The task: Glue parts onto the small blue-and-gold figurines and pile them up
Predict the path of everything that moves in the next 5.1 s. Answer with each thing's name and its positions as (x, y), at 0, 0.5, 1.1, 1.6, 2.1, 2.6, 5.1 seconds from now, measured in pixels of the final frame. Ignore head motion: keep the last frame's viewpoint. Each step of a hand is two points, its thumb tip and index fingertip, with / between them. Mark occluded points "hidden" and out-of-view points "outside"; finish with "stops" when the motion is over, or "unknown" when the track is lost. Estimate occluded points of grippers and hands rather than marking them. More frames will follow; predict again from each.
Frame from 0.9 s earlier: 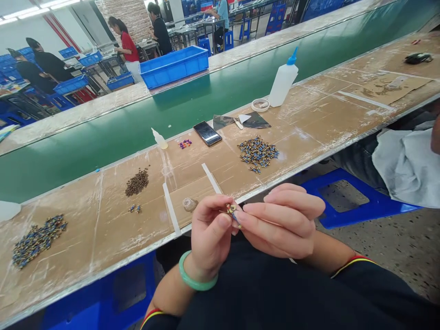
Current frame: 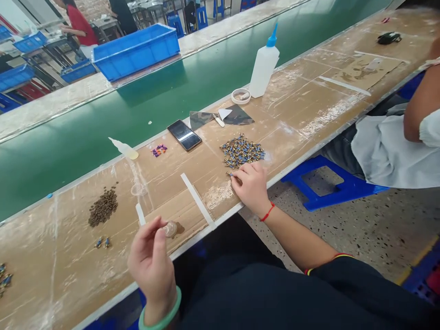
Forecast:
blue-and-gold figurine: (107, 243) (107, 243) (106, 245) (126, 254) (139, 259) (172, 227) (184, 210)
left hand: (161, 226)/(157, 220) (98, 272)/(77, 286) (112, 247)/(112, 248) (137, 251)/(134, 256) (133, 260)/(157, 259) (136, 246)/(140, 244) unknown
right hand: (234, 174)/(232, 180) (238, 189)/(240, 192) (201, 204)/(203, 204) (160, 249)/(140, 247) (160, 251)/(150, 258) (180, 223)/(171, 229) (186, 210)/(186, 211)

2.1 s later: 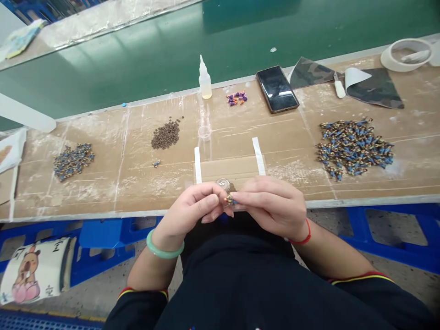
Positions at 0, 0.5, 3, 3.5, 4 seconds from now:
blue-and-gold figurine: (230, 199) (251, 185) (269, 173) (283, 179) hidden
left hand: (223, 196)/(227, 206) (204, 182)/(204, 182) unknown
right hand: (239, 201)/(232, 203) (255, 185)/(248, 185) (265, 174)/(257, 175) (280, 180)/(278, 178) unknown

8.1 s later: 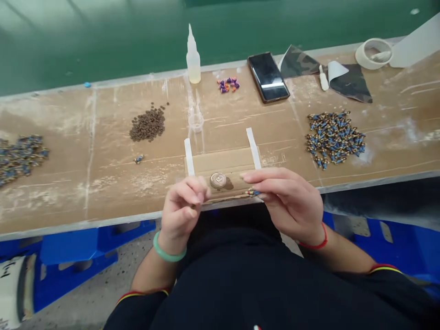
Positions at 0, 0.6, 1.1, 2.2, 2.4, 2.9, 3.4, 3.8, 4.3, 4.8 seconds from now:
blue-and-gold figurine: (254, 192) (227, 182) (226, 183) (224, 183) (223, 182) (225, 183) (249, 180) (270, 221) (302, 274) (308, 281)
small brown disc part: hidden (196, 200) (194, 200) (193, 200) (193, 200) (193, 198) (207, 206) (247, 230) (277, 266) (283, 271)
left hand: (201, 213)/(199, 210) (199, 205)/(198, 199) (199, 205)/(195, 203) (199, 204)/(195, 201) (199, 205)/(195, 203) (198, 204)/(196, 201) (214, 210)/(211, 204) (261, 242)/(250, 231) (295, 291)/(272, 263) (304, 297)/(281, 269)
right hand: (255, 194)/(249, 196) (238, 181)/(223, 184) (234, 182)/(223, 187) (233, 182)/(220, 186) (232, 182)/(219, 186) (233, 183)/(221, 186) (248, 179)/(243, 183) (273, 219)/(267, 223) (298, 269)/(324, 285) unknown

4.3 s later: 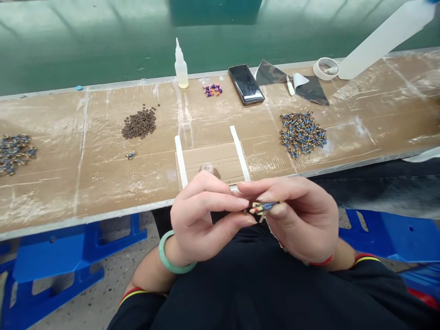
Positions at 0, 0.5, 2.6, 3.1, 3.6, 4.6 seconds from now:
blue-and-gold figurine: (262, 208) (265, 211) (287, 255) (288, 254) (300, 260) (333, 174)
left hand: (258, 221)/(244, 210) (263, 222)/(250, 213) (279, 252)/(266, 248) (286, 251)/(257, 244) (296, 256)/(259, 249) (270, 214)/(280, 158)
right hand: (261, 209)/(269, 200) (265, 214)/(277, 204) unknown

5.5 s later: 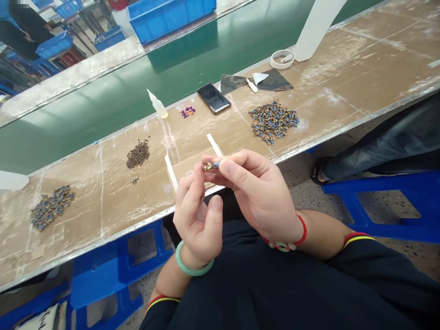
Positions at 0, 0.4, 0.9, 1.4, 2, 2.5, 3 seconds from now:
blue-and-gold figurine: (212, 166) (218, 169) (220, 175) (218, 177) (210, 187) (208, 189) (207, 192)
left hand: (217, 198)/(199, 170) (222, 199)/(209, 174) (221, 200)/(213, 180) (216, 203)/(211, 182) (206, 191)/(205, 186) (212, 194)/(206, 186) (205, 193)/(202, 192)
right hand: (218, 162)/(220, 170) (224, 167)/(228, 171) (224, 173)/(228, 177) (223, 176)/(223, 180) (216, 188)/(228, 214) (212, 194)/(227, 223) (210, 198)/(232, 219)

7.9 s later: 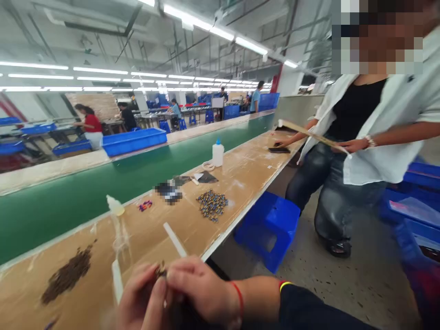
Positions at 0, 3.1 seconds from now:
left hand: (160, 273)/(154, 267) (151, 275)/(149, 279)

